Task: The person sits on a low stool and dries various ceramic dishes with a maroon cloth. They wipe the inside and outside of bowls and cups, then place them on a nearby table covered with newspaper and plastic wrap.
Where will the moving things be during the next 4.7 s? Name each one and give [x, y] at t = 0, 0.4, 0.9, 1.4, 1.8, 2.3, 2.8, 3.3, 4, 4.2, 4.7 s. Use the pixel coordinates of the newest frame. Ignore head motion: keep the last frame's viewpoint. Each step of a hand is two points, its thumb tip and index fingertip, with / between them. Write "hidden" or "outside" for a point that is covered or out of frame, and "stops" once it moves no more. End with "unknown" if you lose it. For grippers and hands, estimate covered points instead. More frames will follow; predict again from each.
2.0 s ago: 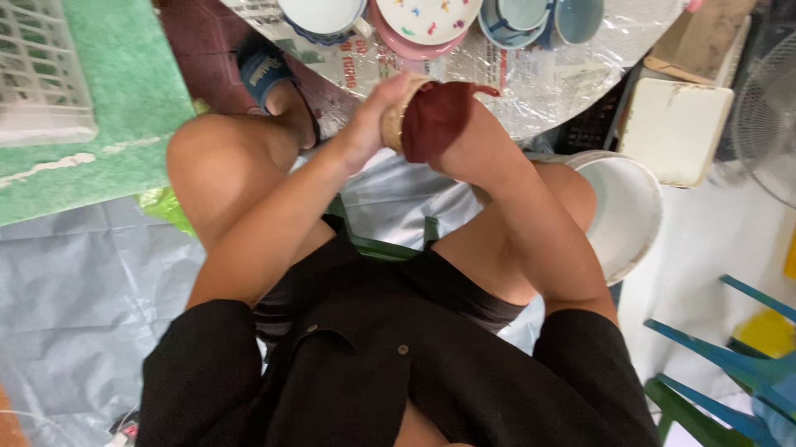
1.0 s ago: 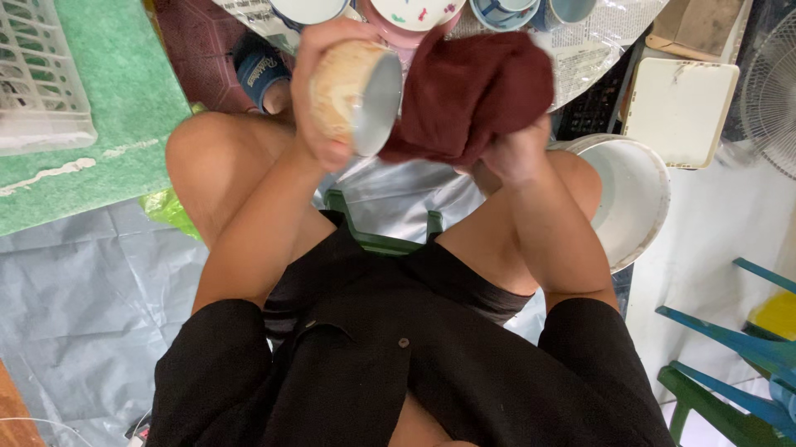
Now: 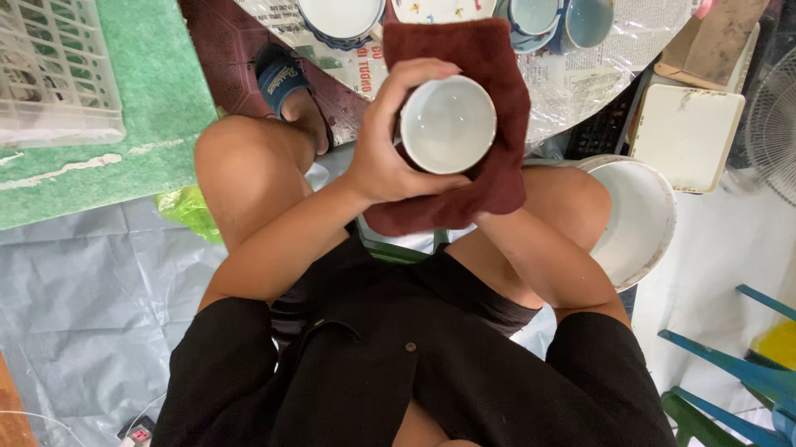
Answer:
tan glazed bowl with white inside: [448, 124] [460, 150] [449, 127] [441, 110] [443, 112] [446, 114] [423, 126] [428, 132] [392, 93] [418, 110] [441, 119]
maroon cloth: [488, 124] [501, 130] [461, 143] [468, 121] [445, 118] [481, 117] [461, 107] [471, 114] [506, 122] [596, 99] [433, 178]
left hand: [467, 181]/[447, 74] [454, 188]/[471, 97] [430, 105]/[467, 99] [455, 153]/[437, 58] [424, 118]/[436, 95] [469, 166]/[440, 63] [457, 183]/[444, 69] [446, 170]/[449, 71] [417, 135]/[367, 33] [411, 168]/[393, 57] [439, 104]/[466, 99]
right hand: [434, 130]/[434, 81] [419, 144]/[414, 92] [444, 110]/[456, 66] [467, 105]/[447, 96] [416, 112]/[413, 76] [478, 105]/[463, 84] [452, 118]/[441, 66] [429, 128]/[450, 78] [445, 127]/[443, 77] [463, 126]/[470, 70] [439, 171]/[431, 138]

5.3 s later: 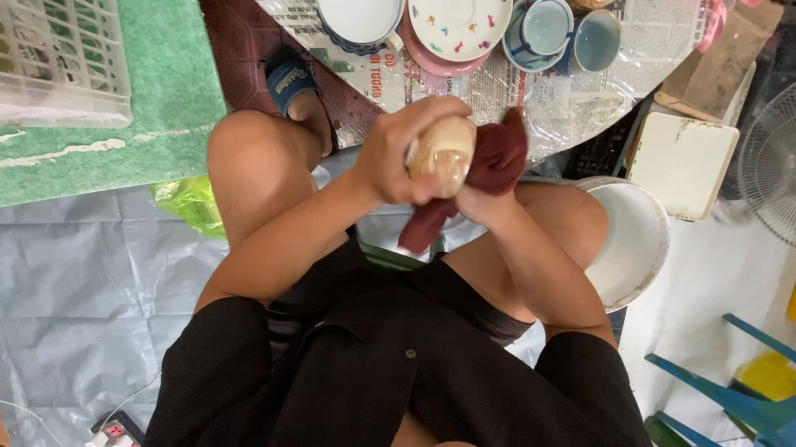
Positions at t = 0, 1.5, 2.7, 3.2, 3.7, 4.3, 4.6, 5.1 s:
tan glazed bowl with white inside: [442, 155] [445, 152] [318, 66] [453, 137] [423, 128] [395, 103] [425, 176] [444, 129]
maroon cloth: [491, 161] [463, 189] [547, 138] [511, 179] [499, 150] [502, 146] [455, 147] [478, 129]
left hand: [447, 177]/[460, 117] [459, 175]/[460, 117] [257, 71]/[326, 61] [466, 177]/[454, 85] [451, 175]/[433, 77] [361, 87]/[404, 64] [419, 157]/[444, 114] [442, 125]/[440, 105]
right hand: [436, 164]/[463, 143] [446, 157]/[442, 138] [539, 120]/[558, 82] [435, 156]/[447, 106] [403, 164]/[427, 86] [433, 136]/[497, 88] [437, 163]/[446, 120] [467, 128]/[466, 99]

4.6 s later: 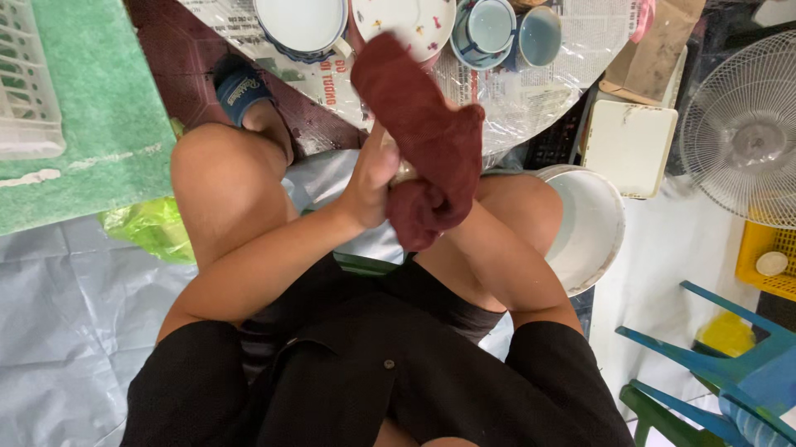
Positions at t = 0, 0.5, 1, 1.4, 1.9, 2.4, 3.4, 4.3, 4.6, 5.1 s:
tan glazed bowl with white inside: [400, 168] [417, 118] [419, 123] [419, 134] [394, 151] [401, 148] [390, 152] [362, 183] [329, 32] [404, 71]
maroon cloth: [429, 137] [450, 116] [448, 118] [451, 92] [445, 113] [445, 99] [423, 140] [432, 145] [443, 26] [486, 97]
left hand: [393, 149]/[416, 102] [415, 114]/[411, 93] [423, 127]/[412, 117] [445, 168]/[427, 76] [416, 171]/[413, 96] [421, 188]/[414, 101] [399, 182]/[416, 100] [316, 239]/[319, 136] [339, 124]/[239, 13] [367, 71]/[405, 33]
right hand: [412, 154]/[419, 109] [440, 116]/[437, 86] [436, 116]/[425, 90] [467, 103]/[440, 80] [417, 118]/[408, 90] [443, 103]/[423, 86] [435, 117]/[410, 107] [377, 112]/[370, 87] [414, 50]/[437, 5] [476, 68]/[493, 45]

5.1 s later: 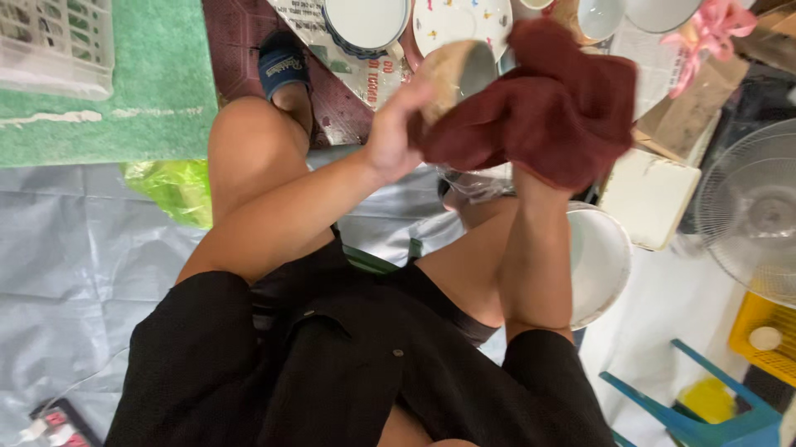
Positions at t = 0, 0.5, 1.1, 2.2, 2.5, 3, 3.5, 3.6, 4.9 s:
tan glazed bowl with white inside: [458, 79] [401, 90] [430, 113] [393, 74] [404, 82] [426, 97] [438, 126] [432, 117] [430, 76]
maroon cloth: [547, 112] [612, 112] [487, 147] [601, 124] [434, 125] [445, 150] [479, 140] [480, 140] [523, 119]
left hand: [425, 77]/[462, 44] [338, 66]/[395, 51] [442, 139]/[444, 66] [343, 35]/[415, 46] [366, 71]/[416, 64] [449, 138]/[445, 82] [438, 149]/[444, 85] [433, 120]/[438, 87] [406, 107]/[426, 17]
right hand: [542, 84]/[561, 63] [485, 110]/[499, 81] [463, 124]/[478, 113] [459, 126]/[463, 91] [421, 154]/[422, 120] [425, 150]/[408, 119] [417, 155]/[409, 119] [415, 157]/[412, 121] [473, 113]/[485, 69]

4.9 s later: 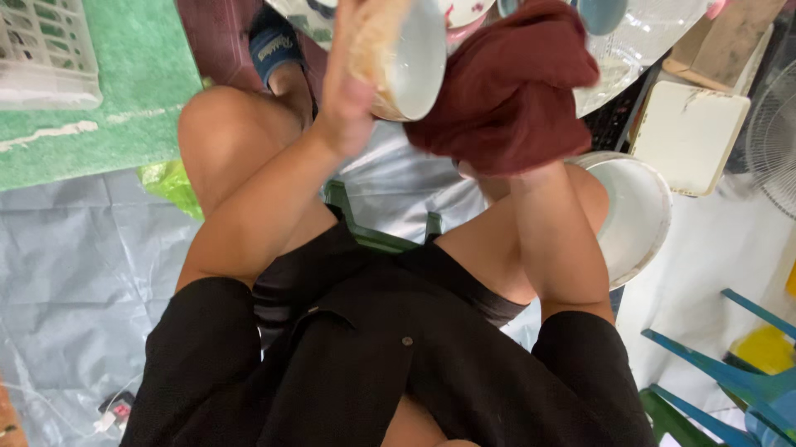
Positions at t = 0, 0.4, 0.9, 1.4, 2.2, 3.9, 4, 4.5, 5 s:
tan glazed bowl with white inside: [398, 57] [399, 84] [400, 101] [400, 104] [412, 86] [399, 88] [408, 82] [418, 90] [423, 130]
maroon cloth: [512, 93] [499, 95] [473, 122] [457, 135] [442, 137] [442, 128] [446, 119] [451, 128] [473, 130]
left hand: [371, 97]/outside [417, 155]/outside [399, 120]/[424, 61] [419, 152]/[412, 37] [387, 67]/[425, 47] [394, 94]/[413, 34] [418, 120]/[411, 31] [423, 138]/[420, 49] [437, 181]/[444, 80]
right hand: [457, 92]/[466, 40] [428, 117]/[433, 71] [415, 128]/[411, 77] [394, 180]/[389, 100] [386, 146]/[389, 104] [401, 145]/[405, 73] [414, 134]/[419, 69] [424, 125]/[417, 81] [410, 146]/[416, 96]

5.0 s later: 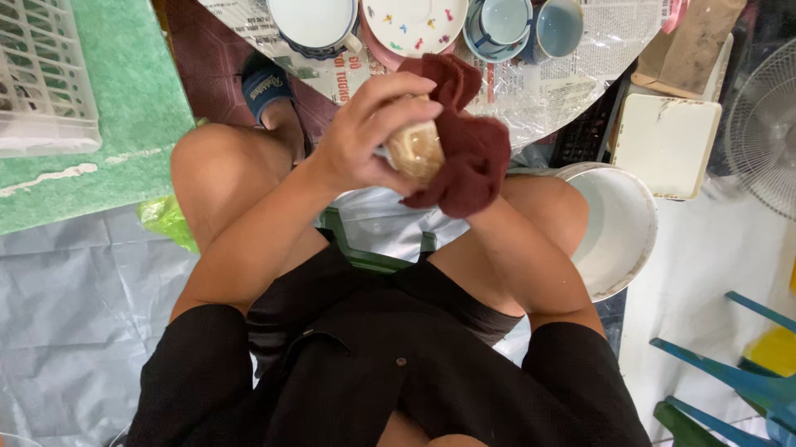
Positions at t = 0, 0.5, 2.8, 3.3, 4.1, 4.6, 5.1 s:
tan glazed bowl with white inside: [414, 145] [405, 128] hidden hidden outside outside hidden
maroon cloth: [464, 143] [439, 166] [347, 139] [343, 136] [340, 167] [327, 165] [439, 117]
left hand: [428, 195]/[429, 99] [406, 182]/[379, 112] unknown
right hand: [403, 159]/[407, 111] [389, 169]/[414, 90] [311, 158]/[297, 59] [295, 147]/[284, 73] [279, 171]/[272, 125] [264, 181]/[270, 148] [341, 123]/[356, 73]

